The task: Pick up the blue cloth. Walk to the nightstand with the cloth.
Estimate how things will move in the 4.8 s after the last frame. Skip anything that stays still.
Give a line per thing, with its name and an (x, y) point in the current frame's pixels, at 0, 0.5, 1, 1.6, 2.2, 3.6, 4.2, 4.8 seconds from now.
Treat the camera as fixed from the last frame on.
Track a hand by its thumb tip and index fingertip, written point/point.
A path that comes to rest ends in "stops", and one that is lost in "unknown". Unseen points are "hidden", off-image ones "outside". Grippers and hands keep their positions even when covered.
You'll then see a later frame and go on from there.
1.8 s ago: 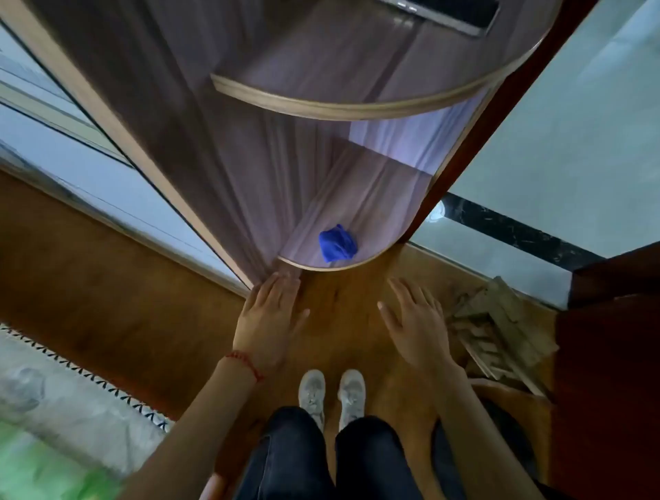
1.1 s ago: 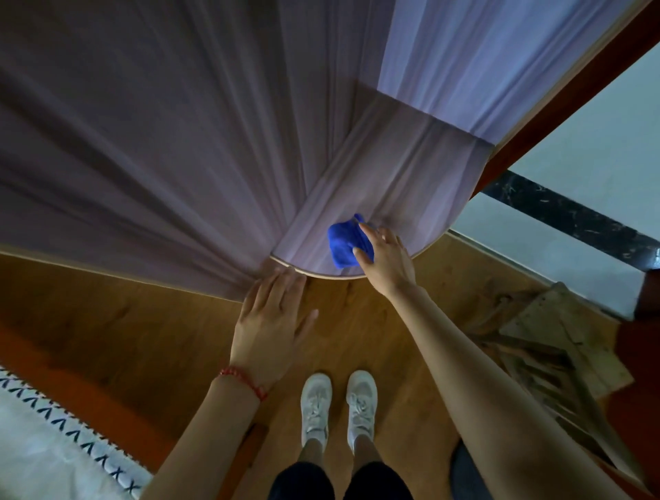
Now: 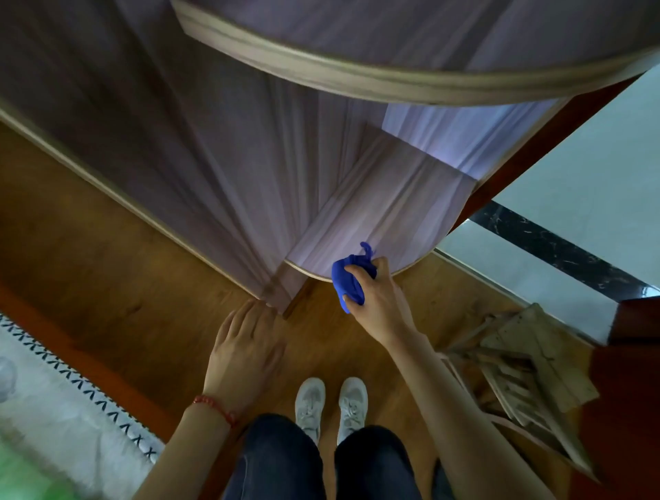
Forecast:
blue cloth: (352, 278) (325, 314) outside outside hidden hidden hidden hidden
left hand: (284, 343)/(267, 320) (217, 414)/(202, 403) outside unknown
right hand: (345, 296)/(349, 268) (322, 334)/(315, 295) outside/(199, 485) outside unknown

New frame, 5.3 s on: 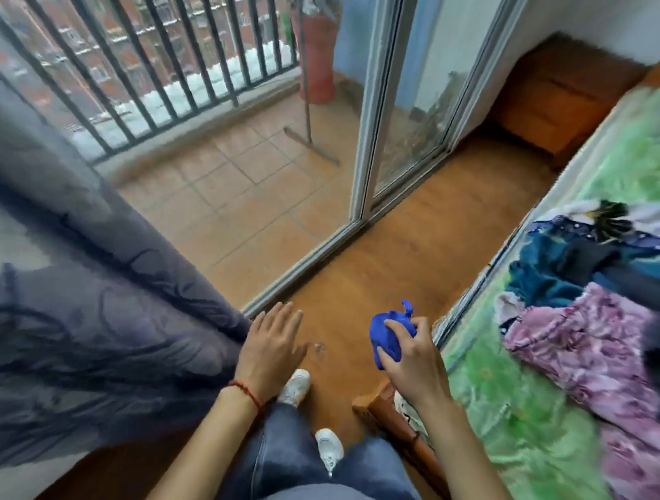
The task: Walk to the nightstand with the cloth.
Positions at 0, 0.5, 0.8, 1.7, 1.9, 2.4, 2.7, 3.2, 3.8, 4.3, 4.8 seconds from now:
blue cloth: (390, 334) (435, 292) (468, 254) (578, 107) (598, 85) (658, 69) outside outside outside (651, 53) (615, 87)
left hand: (300, 358)/(294, 322) (351, 260)/(357, 237) (385, 224)/(392, 206) (521, 77)/(507, 84) (525, 74)/(527, 63) (591, 57)/(595, 48) (645, 38)/(630, 46) outside (643, 21)/(642, 18) (628, 26)/(606, 42) (592, 75)/(586, 77)
right hand: (380, 353)/(386, 324) (421, 295)/(439, 282) (452, 259)/(470, 247) (567, 110)/(581, 102) (587, 88)/(601, 81) (648, 71)/outside outside outside outside (645, 53)/(651, 52) (609, 86)/(617, 86)

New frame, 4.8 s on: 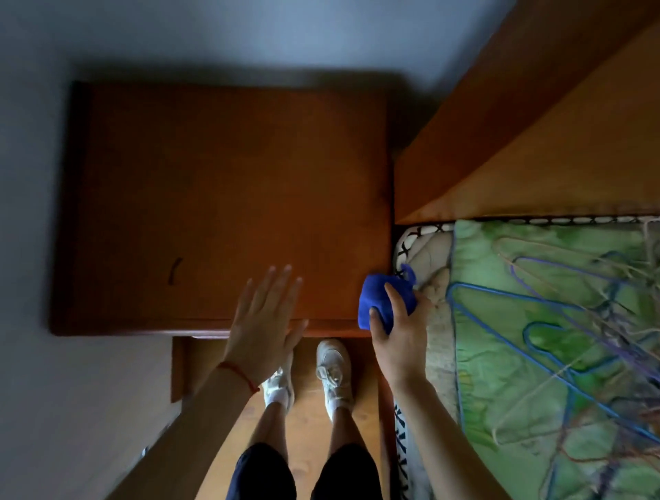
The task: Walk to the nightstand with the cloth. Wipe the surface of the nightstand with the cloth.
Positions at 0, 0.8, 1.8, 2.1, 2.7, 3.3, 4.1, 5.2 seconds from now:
blue cloth: (385, 301) (375, 279) (361, 230) (362, 187) (368, 136) (367, 114) (346, 110) (344, 191)
left hand: (305, 317)/(294, 284) (316, 290)/(308, 254) (311, 218)/(302, 183) (311, 214)/(302, 183) (305, 154)/(301, 126) (305, 159)/(303, 128) (279, 165)/(275, 138) (285, 236)/(282, 204)
right hand: (370, 310)/(387, 287) (358, 271)/(389, 274) (346, 225)/(379, 227) (345, 182)/(381, 186) (353, 127)/(388, 133) (352, 103)/(389, 108) (333, 107)/(366, 100) (330, 188)/(362, 175)

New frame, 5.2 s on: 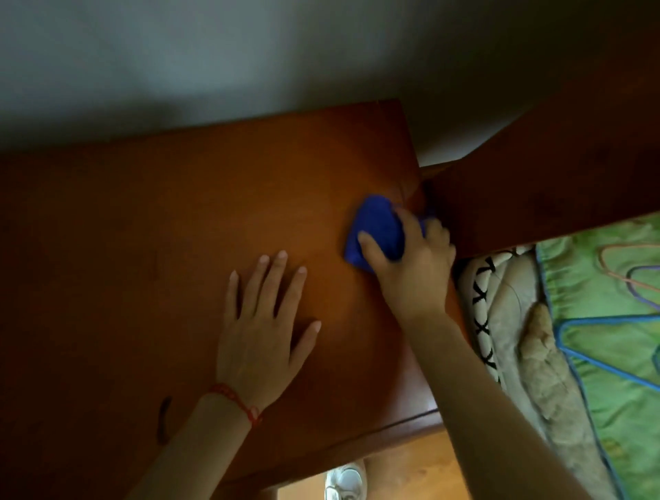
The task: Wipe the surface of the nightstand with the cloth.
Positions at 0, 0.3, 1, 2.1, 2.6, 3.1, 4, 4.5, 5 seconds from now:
blue cloth: (378, 233) (396, 305) (416, 363) (384, 435) (362, 339) (337, 257) (319, 174) (315, 157) (263, 127)
left hand: (317, 314)/(298, 268) (315, 312)/(296, 266) (337, 386)/(311, 332) (316, 411)/(292, 356) (313, 411)/(290, 357) (287, 344)/(261, 297) (264, 272)/(239, 229) (255, 261)/(236, 221) (256, 261)/(236, 223)
right hand: (361, 233)/(396, 206) (376, 314)/(409, 285) (398, 374)/(429, 338) (363, 452)/(390, 403) (339, 348)/(370, 307) (317, 265)/(351, 230) (302, 178)/(336, 146) (300, 157)/(338, 130) (244, 127)/(275, 95)

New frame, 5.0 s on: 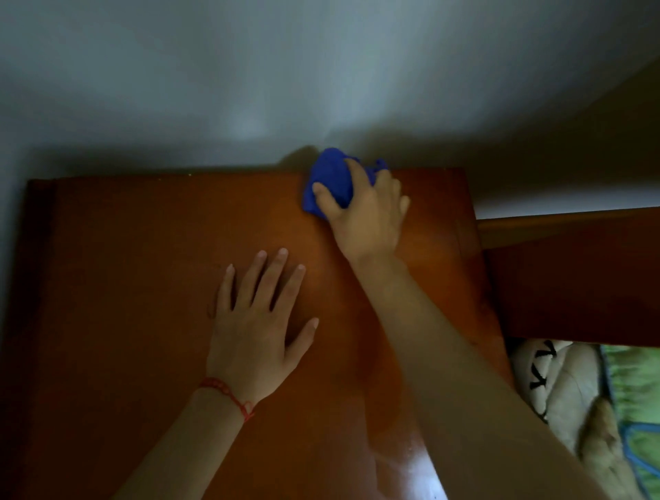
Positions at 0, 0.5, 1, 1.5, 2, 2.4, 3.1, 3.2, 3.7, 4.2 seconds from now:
blue cloth: (336, 182) (337, 196) (354, 299) (373, 430) outside outside (332, 449) (330, 428) (320, 355) (313, 289)
left hand: (314, 314)/(295, 270) (313, 317)/(296, 272) (305, 344)/(285, 298) (314, 462)/(287, 404) outside/(278, 448) outside/(273, 478) outside/(247, 455) (255, 484)/(240, 420) (258, 431)/(246, 378) (253, 322)/(237, 283)
right hand: (320, 182)/(352, 155) (325, 199)/(359, 174) (338, 304)/(375, 275) (352, 443)/(384, 398) outside/(400, 465) outside (309, 456)/(357, 411) (307, 440)/(354, 395) (300, 367)/(340, 329) (295, 294)/(330, 266)

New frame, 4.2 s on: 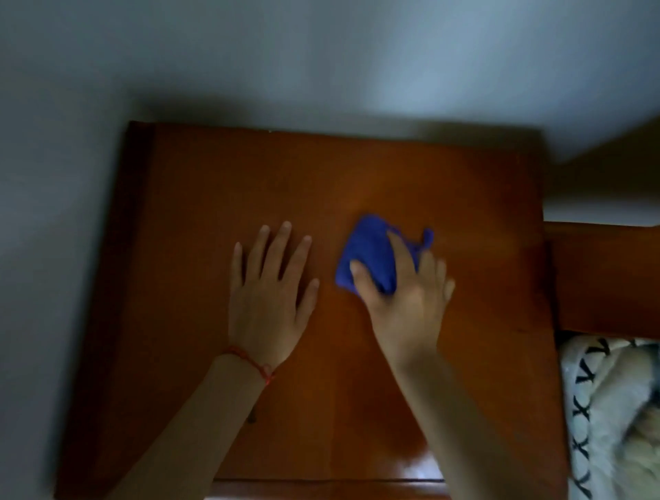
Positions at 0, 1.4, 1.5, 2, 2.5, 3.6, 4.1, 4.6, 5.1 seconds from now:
blue cloth: (372, 255) (323, 210) (323, 213) (323, 246) (318, 284) (262, 465) (271, 376) (275, 290) (281, 237)
left hand: (314, 277)/(300, 241) (277, 258)/(265, 225) (269, 277)/(259, 241) (264, 321)/(255, 280) (264, 383)/(253, 336) (191, 452)/(177, 398) (189, 457)/(180, 399) (230, 351)/(220, 306) (232, 326)/(224, 291)
right hand: (357, 256)/(390, 236) (303, 211)/(338, 188) (303, 211)/(338, 190) (302, 243)/(343, 219) (298, 287)/(339, 258) (242, 488)/(290, 432) (244, 385)/(295, 343) (253, 300)/(297, 263) (262, 239)/(299, 207)

